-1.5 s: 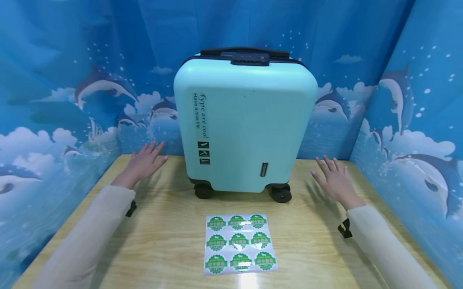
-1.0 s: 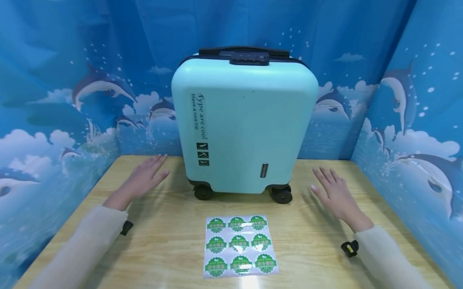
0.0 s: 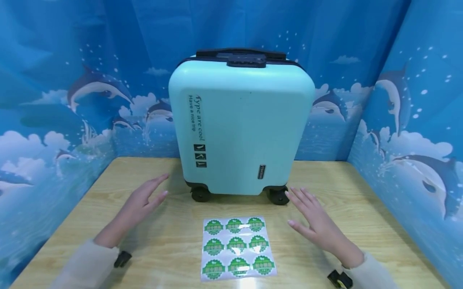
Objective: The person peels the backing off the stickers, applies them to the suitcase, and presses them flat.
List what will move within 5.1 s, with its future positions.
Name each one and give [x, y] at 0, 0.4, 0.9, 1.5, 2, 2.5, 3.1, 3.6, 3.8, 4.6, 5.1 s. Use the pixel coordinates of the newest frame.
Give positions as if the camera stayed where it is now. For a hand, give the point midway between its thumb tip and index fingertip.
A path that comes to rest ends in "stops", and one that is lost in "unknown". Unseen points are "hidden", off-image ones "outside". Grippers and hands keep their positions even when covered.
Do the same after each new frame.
white sheet of green stickers: [237, 246] [237, 246] [237, 246] [237, 246] [237, 246] [237, 246] [237, 246] [237, 246] [237, 246] [247, 243] [248, 242]
round green sticker: [213, 227] [213, 227] [213, 227] [213, 227] [213, 227] [213, 227] [213, 227] [213, 227] [215, 227] [223, 228] [225, 227]
left hand: [168, 183] [177, 192] [183, 201] [196, 208] [202, 214] [201, 219] [201, 223] [203, 223] [206, 221] [216, 222] [217, 221]
right hand: [288, 206] [276, 212] [263, 214] [242, 213] [225, 212] [217, 217] [216, 221] [218, 222] [218, 223] [222, 222] [224, 220]

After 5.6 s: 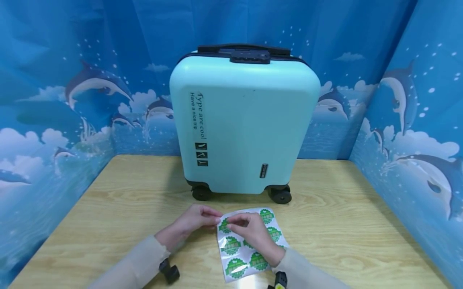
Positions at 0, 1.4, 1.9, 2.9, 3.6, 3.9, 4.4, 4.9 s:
white sheet of green stickers: [252, 242] [250, 229] [251, 229] stops
right hand: [226, 224] [224, 227] [225, 228] [227, 227] [229, 228] [230, 228] [234, 227] [236, 226]

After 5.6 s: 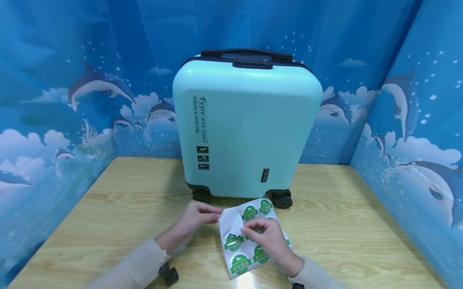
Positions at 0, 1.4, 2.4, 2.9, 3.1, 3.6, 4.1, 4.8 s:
white sheet of green stickers: [255, 235] [251, 237] [245, 252] stops
round green sticker: [237, 226] [242, 225] [246, 215] [247, 206] [247, 204] [244, 200] [244, 198] [248, 197]
left hand: [221, 214] [219, 213] [215, 215] [224, 209] [230, 210] [242, 207] stops
right hand: [241, 229] [249, 229] [254, 220] [255, 212] [254, 210] [252, 205] [248, 203] [245, 201]

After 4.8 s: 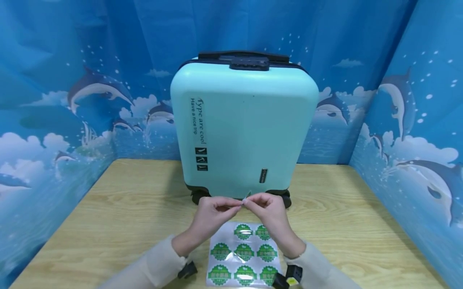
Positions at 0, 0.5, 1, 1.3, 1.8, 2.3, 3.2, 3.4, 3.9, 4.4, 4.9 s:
round green sticker: [246, 197] [243, 196] [238, 185] [238, 178] [237, 168] [233, 151] [232, 122] [235, 117] [240, 112] [244, 110] [244, 109]
left hand: [241, 206] [234, 199] [226, 187] [227, 180] [225, 169] [221, 151] [219, 120] [222, 117] [227, 111] [232, 108] [232, 107]
right hand: [244, 201] [245, 199] [251, 190] [251, 180] [247, 170] [244, 153] [243, 123] [247, 118] [253, 112] [257, 110] [257, 108]

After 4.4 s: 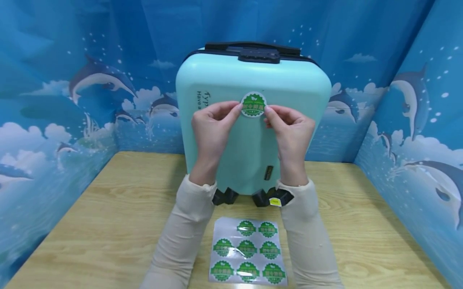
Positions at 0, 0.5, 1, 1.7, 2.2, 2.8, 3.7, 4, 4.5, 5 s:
left hand: [240, 104] [240, 102] [241, 101] [243, 100] [242, 99] [242, 102] [258, 98] [261, 97] [265, 98] [260, 113]
right hand: [267, 106] [267, 103] [267, 103] [266, 102] [266, 102] [266, 102] [266, 104] [266, 106] [271, 112] [273, 130]

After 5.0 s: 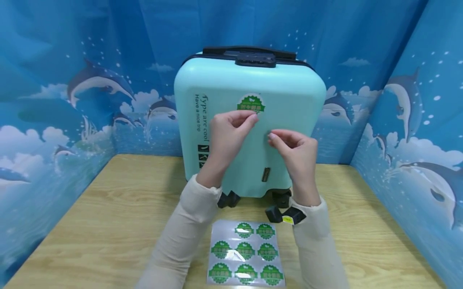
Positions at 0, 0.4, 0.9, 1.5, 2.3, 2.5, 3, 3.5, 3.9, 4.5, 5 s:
left hand: [257, 115] [241, 143] [230, 174] [213, 197] [209, 217] [209, 224] [208, 233] [209, 236] [212, 234] [215, 239] [216, 240]
right hand: [270, 132] [259, 163] [251, 189] [243, 209] [236, 228] [234, 231] [227, 242] [227, 245] stops

